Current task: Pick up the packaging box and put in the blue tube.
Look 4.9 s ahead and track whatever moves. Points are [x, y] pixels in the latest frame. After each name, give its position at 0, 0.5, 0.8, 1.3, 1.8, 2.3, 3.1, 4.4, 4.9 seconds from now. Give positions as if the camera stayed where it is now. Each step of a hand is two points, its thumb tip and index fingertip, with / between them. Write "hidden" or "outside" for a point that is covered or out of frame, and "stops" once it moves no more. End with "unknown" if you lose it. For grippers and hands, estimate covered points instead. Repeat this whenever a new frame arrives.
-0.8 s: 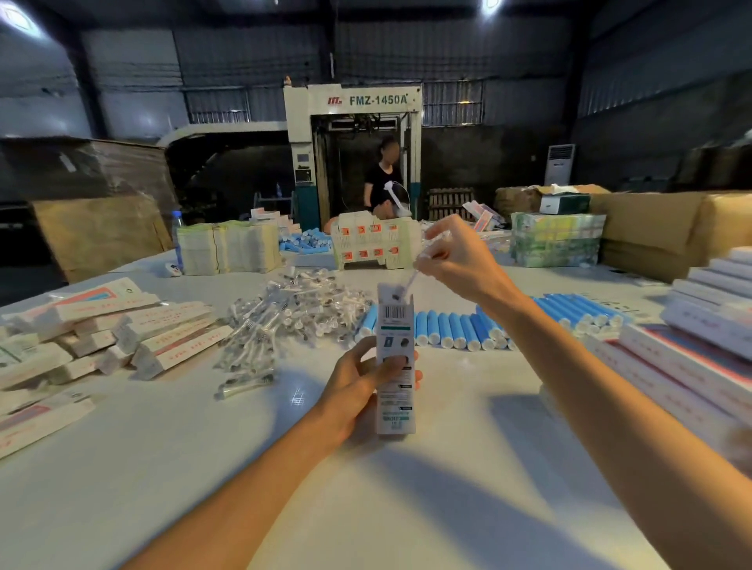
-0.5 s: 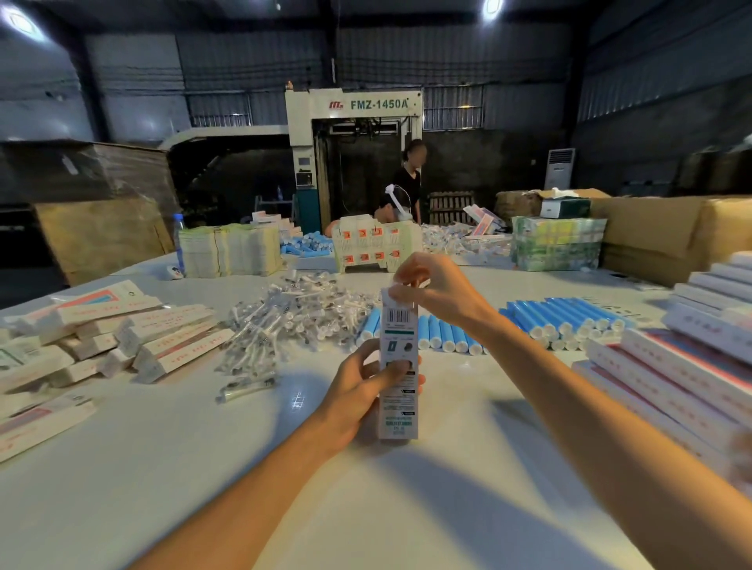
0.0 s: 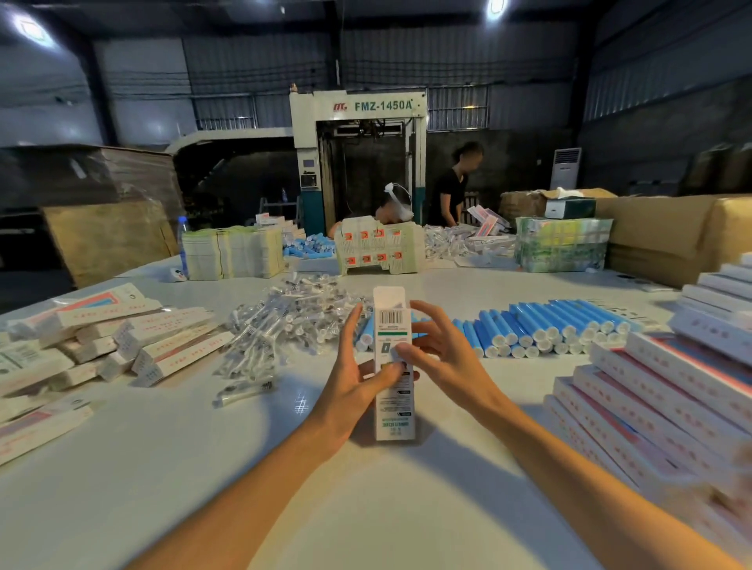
white printed packaging box: [394, 369] [401, 370] [402, 373] [401, 387] stops
left hand: [403, 363]/[368, 306] [418, 369]/[403, 304] [427, 373]/[404, 307] [426, 386]/[409, 314] [422, 387]/[404, 313] [425, 390]/[406, 316] [422, 387]/[404, 314] [431, 392]/[429, 318] [431, 386]/[407, 316]
right hand: [399, 345]/[407, 307] [408, 343]/[416, 310] [414, 330]/[420, 315] [442, 320]/[429, 311] [430, 318]/[421, 314] [433, 318]/[425, 313] [431, 320]/[418, 308] [438, 321]/[427, 313] [427, 326]/[419, 312]

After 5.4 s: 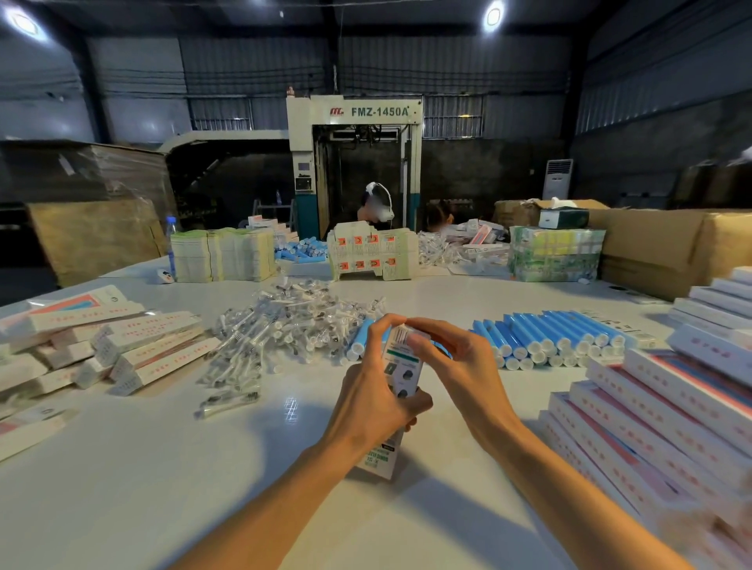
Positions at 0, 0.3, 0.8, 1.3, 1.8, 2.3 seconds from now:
white printed packaging box: [390, 400] [391, 402] [391, 392] [407, 383] [745, 291] outside
left hand: [422, 399]/[401, 321] [423, 401]/[399, 324] [410, 370]/[378, 326] [351, 338]/[394, 361] [414, 419]/[423, 415] [419, 414]/[429, 412]
right hand: [415, 338]/[407, 323] [416, 341]/[408, 327] [410, 339]/[407, 318] [397, 368]/[392, 349] [717, 277]/[722, 280] outside

